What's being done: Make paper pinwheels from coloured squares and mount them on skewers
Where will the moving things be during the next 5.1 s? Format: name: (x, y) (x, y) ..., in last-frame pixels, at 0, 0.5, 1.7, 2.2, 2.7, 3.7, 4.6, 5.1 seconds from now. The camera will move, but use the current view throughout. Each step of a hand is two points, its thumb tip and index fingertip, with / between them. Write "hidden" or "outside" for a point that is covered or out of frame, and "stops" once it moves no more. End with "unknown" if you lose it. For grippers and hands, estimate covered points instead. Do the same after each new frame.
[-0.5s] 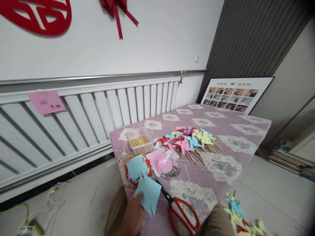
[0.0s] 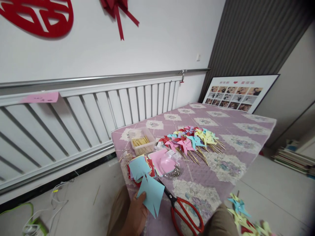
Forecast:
light blue paper square: (151, 194) (151, 193) (157, 186) (157, 185) (158, 186) (158, 187) stops
red-handled scissors: (177, 204) (177, 204) outside hidden hidden (175, 232) (187, 233) (194, 233)
left hand: (146, 191)/(146, 185) (146, 191)/(146, 186) (153, 186)/(151, 183) (153, 184)/(151, 181) (154, 186)/(153, 183) (155, 187)/(154, 185) (154, 187)/(154, 187) (152, 189)/(152, 189)

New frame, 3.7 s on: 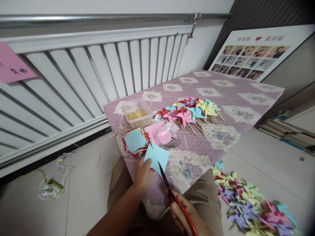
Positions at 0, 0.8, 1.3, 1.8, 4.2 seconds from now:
light blue paper square: (157, 158) (157, 158) (156, 160) (170, 175) (156, 160)
red-handled scissors: (172, 197) (183, 196) (190, 196) (186, 187) (172, 208)
left hand: (153, 158)/(152, 156) (152, 158)/(152, 158) (150, 160)/(150, 160) (164, 178)/(170, 178) (153, 162)/(153, 160)

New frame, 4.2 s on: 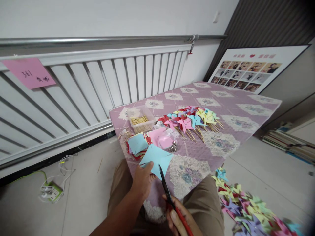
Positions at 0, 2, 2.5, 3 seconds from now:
light blue paper square: (157, 160) (157, 161) (152, 160) (164, 169)
red-handled scissors: (171, 204) (172, 207) (182, 198) (178, 180)
right hand: (170, 208)/(163, 197) (170, 212)/(163, 198) (181, 206)/(173, 190) (166, 179)/(167, 175)

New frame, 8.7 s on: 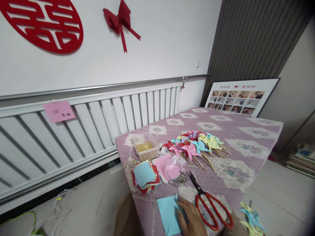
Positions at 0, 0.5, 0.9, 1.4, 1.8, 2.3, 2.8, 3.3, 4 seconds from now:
light blue paper square: (170, 214) (170, 214) (171, 215) (170, 215) (168, 213) (177, 211) (167, 203) (165, 203) (167, 208)
right hand: (179, 211)/(177, 203) (178, 211)/(176, 203) (181, 210)/(178, 201) (174, 210)/(175, 193) (173, 208)/(173, 190) (184, 201)/(187, 194) (178, 204)/(180, 200) (182, 207)/(183, 205) (178, 207)/(181, 205)

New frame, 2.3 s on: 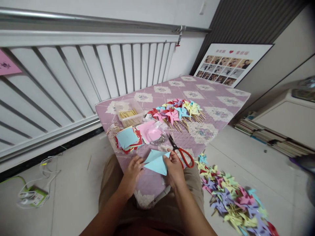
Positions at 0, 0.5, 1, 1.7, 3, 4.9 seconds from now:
light blue paper square: (157, 162) (149, 157) (147, 157) (149, 161) (151, 157) (150, 158)
left hand: (139, 162)/(139, 156) (147, 156)/(148, 153) (145, 155)/(147, 151) (148, 160)/(149, 157) (149, 158)/(150, 158) unknown
right hand: (164, 155)/(167, 149) (158, 157)/(160, 154) (162, 159)/(163, 158) (158, 160)/(160, 158) (153, 167)/(151, 167) (151, 161)/(154, 167)

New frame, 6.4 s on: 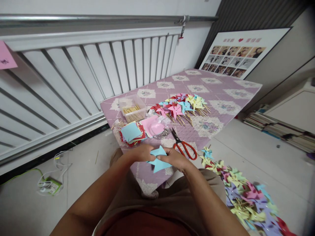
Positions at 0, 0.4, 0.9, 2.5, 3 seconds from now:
light blue paper square: (159, 159) (159, 159) (157, 156) (157, 153) (159, 153)
left hand: (154, 158)/(154, 159) (154, 158)/(155, 158) (153, 153)/(153, 152) unknown
right hand: (157, 157)/(156, 157) (157, 159)/(157, 159) (157, 154)/(156, 155) (164, 164)/(161, 159) (162, 163)/(161, 165)

